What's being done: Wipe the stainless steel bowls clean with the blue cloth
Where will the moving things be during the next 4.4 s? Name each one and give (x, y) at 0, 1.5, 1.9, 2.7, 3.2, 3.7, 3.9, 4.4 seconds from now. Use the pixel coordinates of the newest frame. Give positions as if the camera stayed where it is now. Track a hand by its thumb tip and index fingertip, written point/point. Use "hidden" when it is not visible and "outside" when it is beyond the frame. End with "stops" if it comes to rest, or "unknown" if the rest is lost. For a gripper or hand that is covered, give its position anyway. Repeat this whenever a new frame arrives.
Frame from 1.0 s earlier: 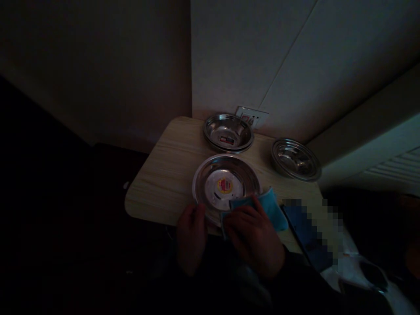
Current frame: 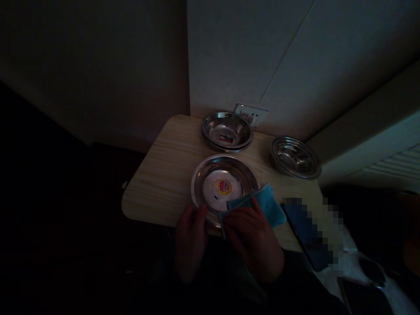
blue cloth: (259, 211) (256, 213) (257, 219) (254, 214) (255, 218) (256, 215) (256, 216) (259, 219)
right hand: (226, 225)/(220, 227) (221, 228)/(214, 228) (219, 229)/(211, 228) (224, 228)/(219, 228) (218, 231)/(212, 231) (222, 231)/(214, 229) stops

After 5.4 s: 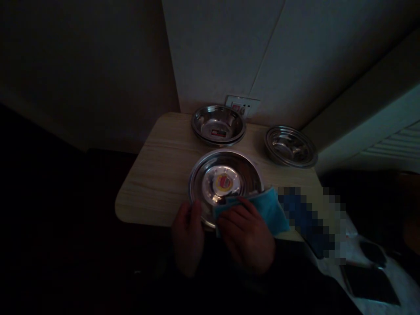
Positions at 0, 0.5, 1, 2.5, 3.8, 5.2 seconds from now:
steel bowl with yellow sticker: (226, 188) (227, 191) (229, 192) (225, 192) (212, 188) (213, 185)
blue cloth: (259, 212) (257, 220) (261, 215) (263, 223) (270, 213) (284, 226)
left hand: (198, 200)/(197, 218) (199, 202)/(199, 220) (198, 203)/(199, 220) (197, 202)/(197, 220) (207, 213)/(205, 221) (232, 233)/(223, 219)
right hand: (220, 226)/(214, 225) (218, 228)/(212, 228) (219, 230)/(213, 228) (223, 231)/(216, 226) (287, 210)/(286, 203) (306, 216)/(292, 180)

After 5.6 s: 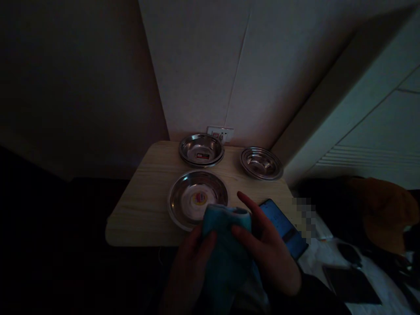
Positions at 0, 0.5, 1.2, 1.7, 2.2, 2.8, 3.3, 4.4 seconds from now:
steel bowl with yellow sticker: (198, 200) (198, 200) (199, 197) (200, 195) (199, 196) (204, 189) stops
blue cloth: (225, 245) (248, 246) (220, 231) (217, 234) (220, 232) (220, 229) (229, 230) (226, 231)
left hand: (213, 228)/(212, 221) (237, 248)/(242, 238) (198, 222)/(203, 230) (195, 219)/(200, 232) (194, 220)/(197, 235) (197, 211)/(198, 224) (198, 206)/(198, 220) (196, 207)/(196, 219)
right hand: (236, 221)/(239, 194) (252, 239)/(245, 220) (219, 229)/(213, 219) (213, 226)/(207, 222) (210, 226)/(206, 224) (213, 221)/(209, 218) (217, 216)/(213, 214) (213, 216)/(210, 215)

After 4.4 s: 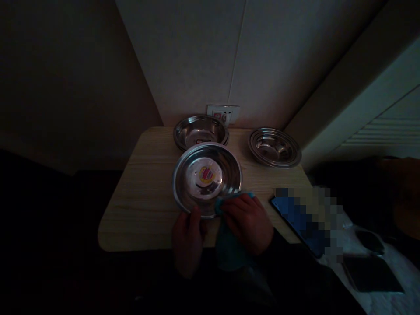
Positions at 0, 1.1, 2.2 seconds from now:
steel bowl with yellow sticker: (207, 180) (206, 182) (199, 189)
left hand: (196, 205)/(198, 218) (195, 205)/(196, 220) (195, 214)/(198, 230)
right hand: (217, 214)/(214, 213) (228, 210)/(222, 205) (222, 225)/(215, 216)

